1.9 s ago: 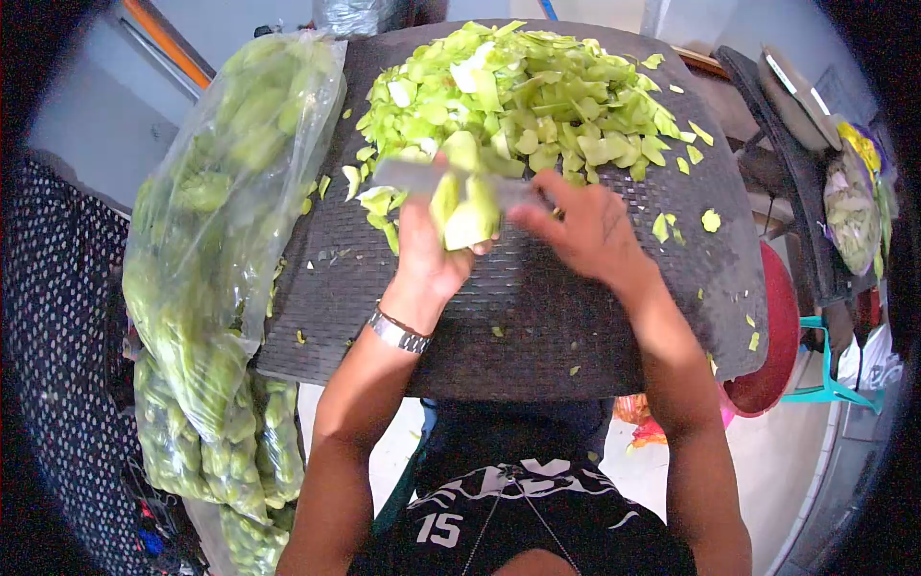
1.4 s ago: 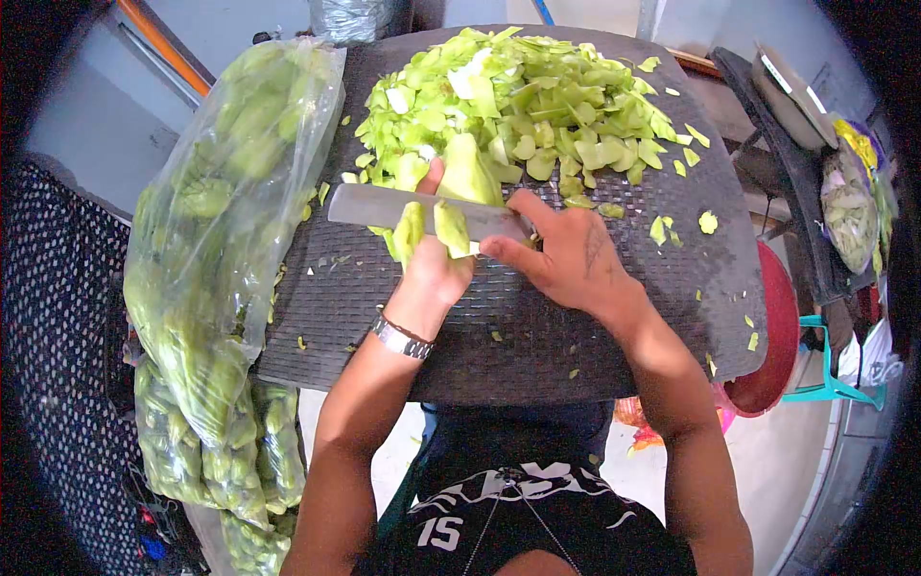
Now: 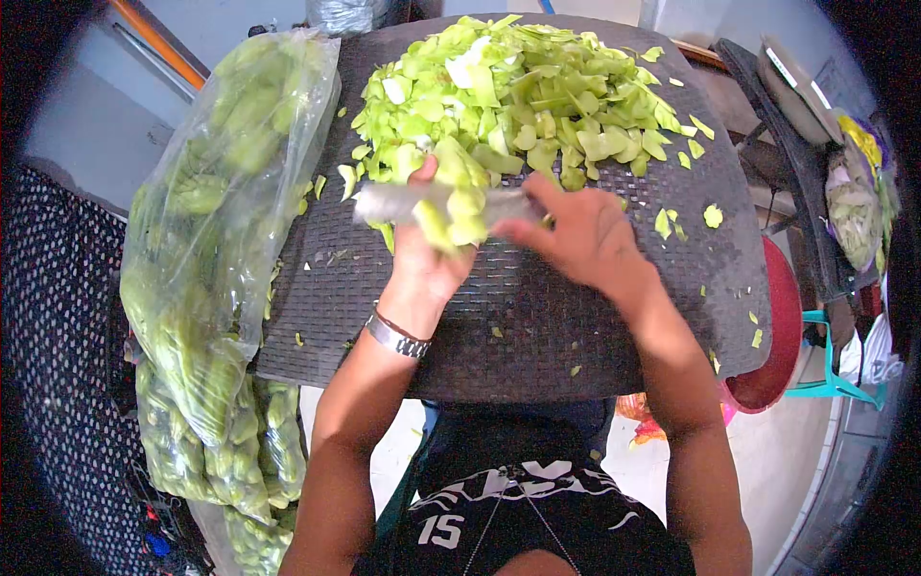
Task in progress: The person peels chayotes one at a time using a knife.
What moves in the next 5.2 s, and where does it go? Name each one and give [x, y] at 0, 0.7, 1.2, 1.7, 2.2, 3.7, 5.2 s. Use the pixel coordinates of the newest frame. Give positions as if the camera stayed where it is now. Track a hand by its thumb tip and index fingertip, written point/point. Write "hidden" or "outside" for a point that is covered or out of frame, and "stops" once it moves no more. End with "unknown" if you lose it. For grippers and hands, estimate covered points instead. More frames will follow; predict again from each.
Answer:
large knife with black handle: [458, 206] [462, 204] [443, 211] [542, 109] [437, 243] [484, 172] [524, 134]
pale green chayote: [459, 196] [462, 185] [474, 181] [468, 192] [463, 194] [481, 208] [492, 182]
left hand: [420, 165]/[460, 157] [422, 160]/[461, 150] [434, 154]/[473, 150] [434, 151]/[476, 148] [429, 161]/[479, 155] [452, 172]/[480, 171] [471, 191]/[499, 153]
right hand: [505, 230]/[531, 194] [504, 227]/[537, 195] [491, 241]/[526, 206] [579, 151]/[600, 163] [484, 265]/[517, 216] [528, 210]/[552, 187] [567, 165]/[587, 186]

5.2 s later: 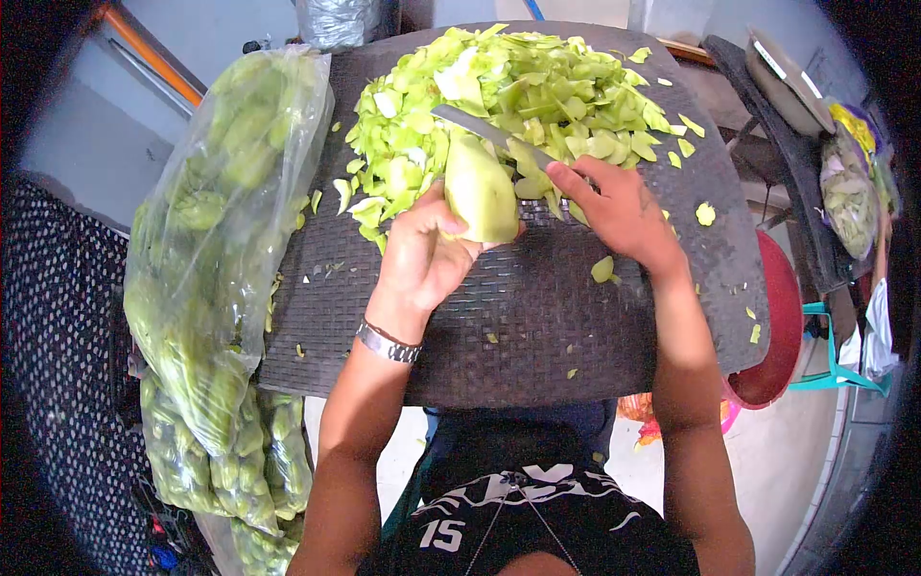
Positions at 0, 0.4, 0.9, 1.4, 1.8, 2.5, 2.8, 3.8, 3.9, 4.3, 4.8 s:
large knife with black handle: [511, 143] [515, 137] [509, 155] [539, 123] [530, 121] [419, 256] [455, 187] [438, 203] [423, 225] [492, 131] [495, 139]
pale green chayote: [479, 192] [477, 200] [493, 238] [453, 189] [444, 202] [443, 200] [455, 209] [455, 202] [456, 196] [459, 204] [467, 208]
left hand: [459, 201]/[486, 162] [450, 174]/[489, 169] [511, 243]/[513, 169] [374, 160]/[449, 141] [409, 160]/[451, 162] [412, 170]/[453, 177] [427, 180]/[469, 185] [420, 169]/[466, 171] [414, 166]/[459, 162] [427, 164]/[480, 171] [429, 168]/[487, 175]
right hand: [554, 171]/[575, 191] [556, 170]/[582, 188] [559, 194]/[581, 148] [569, 172]/[596, 145] [553, 156]/[534, 210] [462, 285]/[497, 227] [500, 224]/[533, 196] [491, 232]/[525, 210] [477, 246]/[511, 219] [542, 174]/[570, 176] [538, 179]/[568, 174]

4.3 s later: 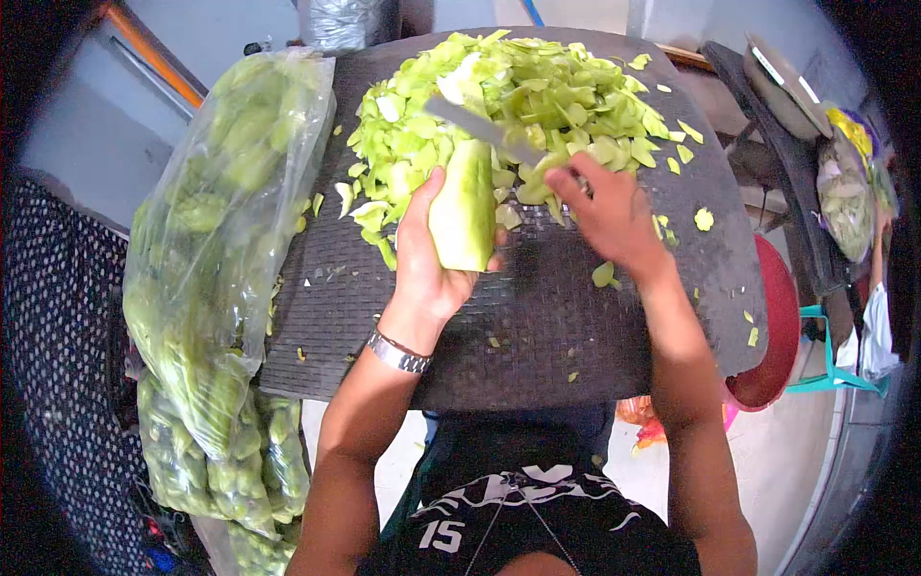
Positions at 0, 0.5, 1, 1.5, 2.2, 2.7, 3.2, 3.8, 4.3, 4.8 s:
large knife with black handle: [497, 137] [499, 145] [428, 235] [437, 224] [441, 227] [423, 238] [436, 232] [431, 247] [447, 205] [523, 150]
left hand: [433, 169]/[484, 177] [434, 173]/[491, 181] [421, 175]/[465, 178] [431, 179]/[476, 176] [427, 177]/[474, 177] [420, 172]/[461, 169] [421, 169]/[459, 175] [416, 172]/[460, 163] [430, 177]/[474, 174] [442, 176]/[494, 182]
right hand: [545, 180]/[572, 182] [541, 185]/[570, 180] [480, 262]/[512, 225] [490, 254]/[521, 214] [494, 253]/[529, 212] [476, 268]/[519, 233] [485, 253]/[524, 222] [487, 266]/[518, 221] [502, 234]/[539, 210] [564, 181]/[601, 166]

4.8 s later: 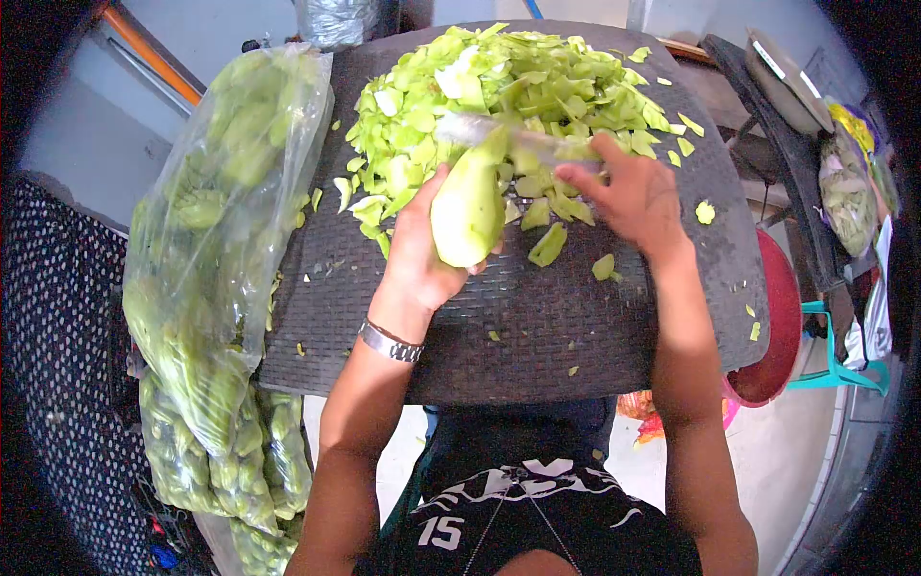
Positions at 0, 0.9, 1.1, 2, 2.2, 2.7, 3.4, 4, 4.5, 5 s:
large knife with black handle: [521, 143] [423, 255] [420, 263] [498, 145] [473, 149] [540, 126] [511, 161] [537, 122] [446, 211] [531, 140]
pale green chayote: [468, 206] [451, 185] [443, 187] [450, 200] [455, 201] [471, 206] [499, 230] [441, 169] [461, 206] [475, 217]
left hand: [440, 168]/[493, 174] [415, 165]/[459, 159] [411, 165]/[453, 159] [421, 163]/[459, 162] [427, 167]/[466, 169] [451, 169]/[494, 174] [525, 263]/[500, 147] [383, 161]/[435, 140] [420, 169]/[472, 163] [444, 170]/[494, 175]
right hand: [563, 173]/[601, 158] [469, 280]/[505, 228] [468, 288]/[498, 226] [539, 180]/[578, 181] [526, 192]/[562, 192] [573, 167]/[611, 164] [573, 196]/[586, 146] [573, 180]/[596, 159] [495, 244]/[535, 200] [566, 170]/[610, 167]

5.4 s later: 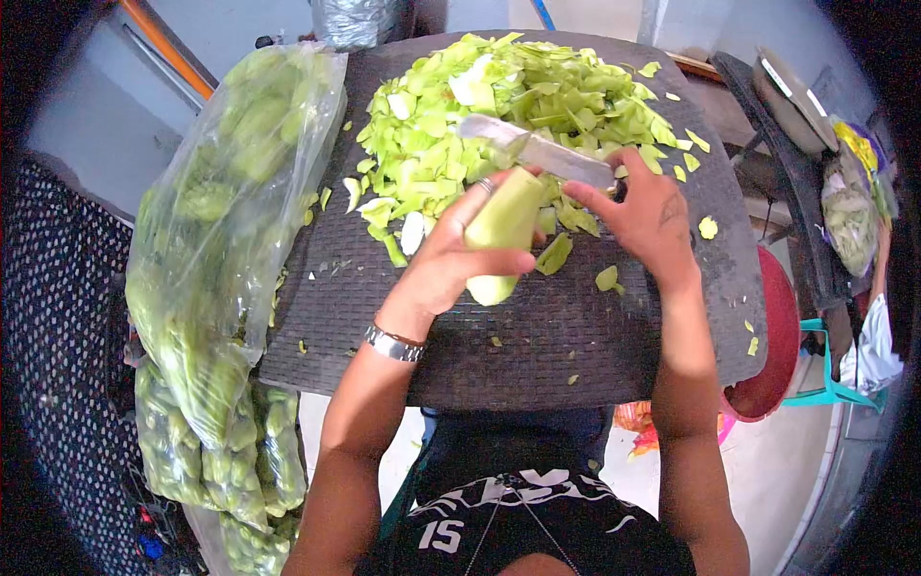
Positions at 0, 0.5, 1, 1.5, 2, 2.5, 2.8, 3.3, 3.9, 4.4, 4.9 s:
large knife with black handle: [544, 153] [553, 146] [543, 167] [496, 165] [463, 173] [437, 190] [434, 192] [431, 189] [435, 174] [523, 314] [508, 312]
pale green chayote: [502, 235] [426, 196] [454, 199] [442, 196] [464, 217] [440, 212] [439, 212] [440, 214] [449, 214] [516, 311] [523, 291]
left hand: [532, 258]/[531, 177] [421, 169]/[432, 154] [466, 196]/[466, 152] [397, 160]/[439, 153] [421, 166]/[471, 174] [380, 176]/[433, 175] [376, 177]/[433, 176] [376, 179]/[433, 175] [374, 177]/[459, 170] [522, 252]/[518, 208] [515, 263]/[514, 230]
right hand: [572, 186]/[615, 173] [579, 186]/[625, 165] [571, 198]/[618, 169] [503, 223]/[514, 241] [485, 243]/[514, 237] [489, 239]/[486, 282] [486, 243]/[483, 285] [485, 246]/[487, 280] [483, 247]/[503, 255] [542, 336]/[570, 316] [542, 320]/[574, 294]

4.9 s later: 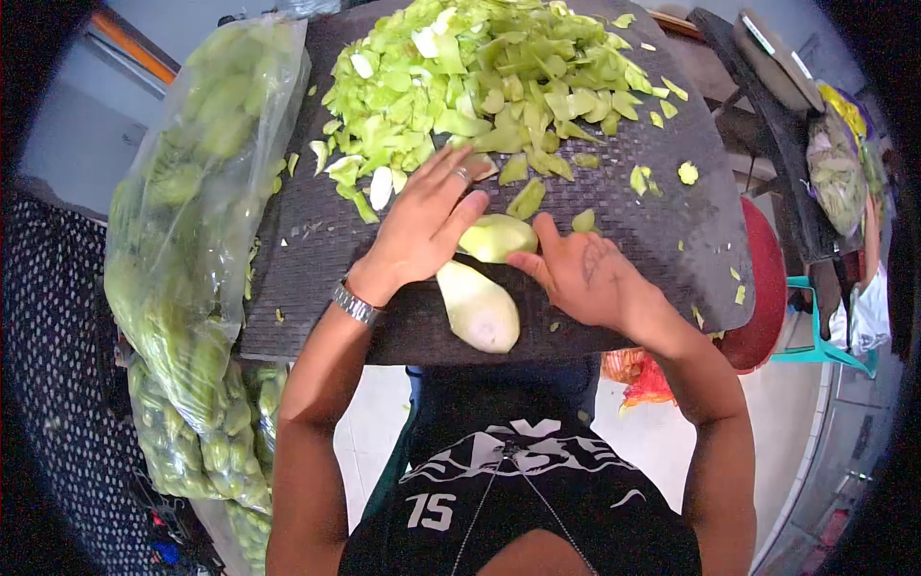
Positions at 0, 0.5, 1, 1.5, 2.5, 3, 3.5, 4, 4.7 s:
large knife with black handle: [482, 259] [482, 215] [582, 148] [677, 110] [635, 44] [483, 87] [415, 172] [532, 82] [451, 174]
pale green chayote: [497, 238] [490, 203] [569, 304] [623, 276] [579, 207] [405, 114] [441, 137] [427, 143] [357, 130]
peeled chayote half: [479, 307] [481, 306] [465, 229] stops
left hand: [486, 208]/[484, 176] [486, 322]/[446, 276] [522, 316]/[526, 280] [590, 297]/[631, 234] [569, 239]/[579, 175] [396, 94]/[417, 81] [398, 107]/[440, 103] [377, 111]/[424, 102] [311, 115]/[349, 95]
right hand: [518, 265]/[550, 238] [530, 233]/[551, 249] [609, 190]/[592, 209] [686, 139]/[662, 154] [647, 64]/[625, 89] [516, 144]/[513, 134] [459, 212]/[489, 121] [554, 116]/[541, 141] [499, 211]/[473, 160]

